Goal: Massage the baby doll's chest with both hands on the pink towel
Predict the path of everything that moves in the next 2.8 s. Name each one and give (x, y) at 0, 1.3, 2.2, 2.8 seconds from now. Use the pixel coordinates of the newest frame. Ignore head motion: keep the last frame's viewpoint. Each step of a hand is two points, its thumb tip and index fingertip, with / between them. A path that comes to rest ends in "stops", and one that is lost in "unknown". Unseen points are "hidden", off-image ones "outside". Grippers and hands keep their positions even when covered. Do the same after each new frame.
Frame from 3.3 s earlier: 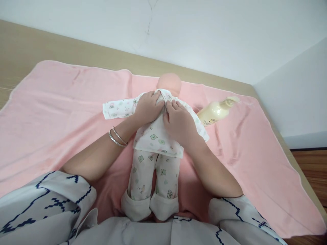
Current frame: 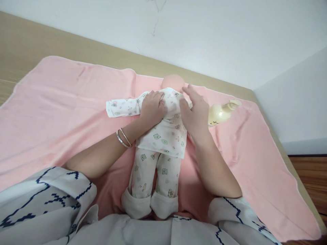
baby doll in white patterned pajamas: (161, 137) (161, 136) (169, 137) (169, 137)
left hand: (160, 99)/(164, 95) (161, 100)/(163, 95) (226, 82)/(234, 93) (190, 80)/(202, 88)
right hand: (180, 99)/(175, 88) (174, 105)/(172, 93) (241, 84)/(239, 73) (219, 85)/(209, 98)

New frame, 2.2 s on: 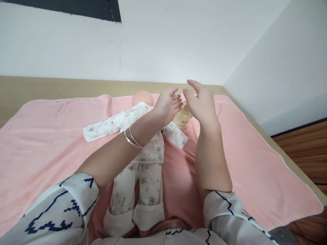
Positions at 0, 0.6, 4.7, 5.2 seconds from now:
left hand: (175, 88)/(187, 94) (144, 93)/(160, 97) (116, 93)/(133, 92) (132, 109)/(137, 108)
right hand: (185, 87)/(184, 79) (173, 91)/(173, 103) (114, 117)/(107, 104) (140, 116)/(130, 110)

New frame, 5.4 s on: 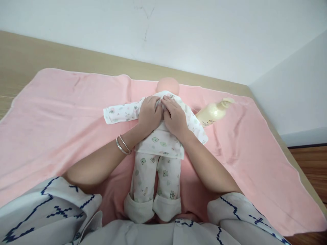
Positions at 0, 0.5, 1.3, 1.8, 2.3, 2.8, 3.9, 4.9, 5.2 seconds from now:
left hand: (158, 103)/(163, 101) (157, 104)/(158, 96) (161, 108)/(160, 101) (158, 102)/(159, 103) (158, 102)/(163, 106) (158, 103)/(160, 97) (160, 104)/(161, 98) (163, 113)/(167, 100) (156, 104)/(158, 95)
right hand: (166, 108)/(158, 99) (160, 118)/(161, 104) (168, 111)/(171, 100) (163, 114)/(166, 101) (160, 118)/(166, 103) (167, 108)/(171, 96) (162, 114)/(165, 102) (173, 104)/(173, 99) (161, 118)/(165, 105)

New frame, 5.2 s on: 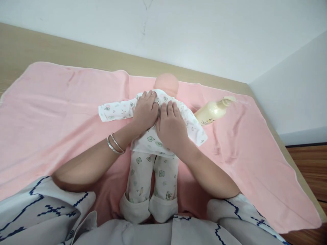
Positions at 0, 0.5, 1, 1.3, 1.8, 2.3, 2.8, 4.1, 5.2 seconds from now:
left hand: (154, 102)/(155, 92) (158, 102)/(156, 94) (161, 108)/(162, 101) (155, 100)/(158, 105) (160, 109)/(159, 99) (154, 101)/(157, 100) (161, 111)/(160, 99) (155, 101)/(156, 94) (156, 106)/(160, 96)
right hand: (159, 116)/(163, 102) (167, 103)/(173, 95) (167, 104)/(172, 94) (162, 114)/(167, 98) (166, 110)/(167, 95) (159, 118)/(162, 101) (167, 107)/(170, 96) unknown

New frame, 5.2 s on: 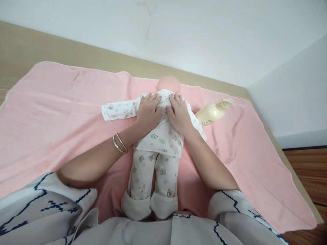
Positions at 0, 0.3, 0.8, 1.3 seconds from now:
left hand: (158, 106)/(162, 97) (157, 103)/(162, 97) (169, 88)/(175, 79) (209, 86)/(220, 91)
right hand: (169, 105)/(168, 94) (167, 107)/(165, 94) (241, 81)/(225, 54) (245, 78)/(237, 68)

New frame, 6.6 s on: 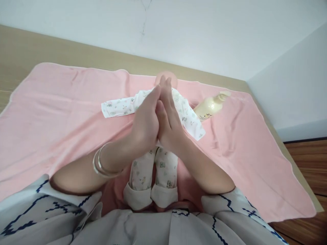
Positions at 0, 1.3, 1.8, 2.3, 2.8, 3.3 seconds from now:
left hand: (163, 91)/(174, 81) (157, 101)/(157, 92) (160, 104)/(160, 95) (156, 98)/(154, 90) (155, 97)/(157, 92) (160, 103)/(162, 98)
right hand: (154, 99)/(155, 78) (166, 101)/(168, 90) (167, 103)/(165, 94) (162, 109)/(163, 99) (162, 113)/(166, 101) (165, 104)/(170, 93)

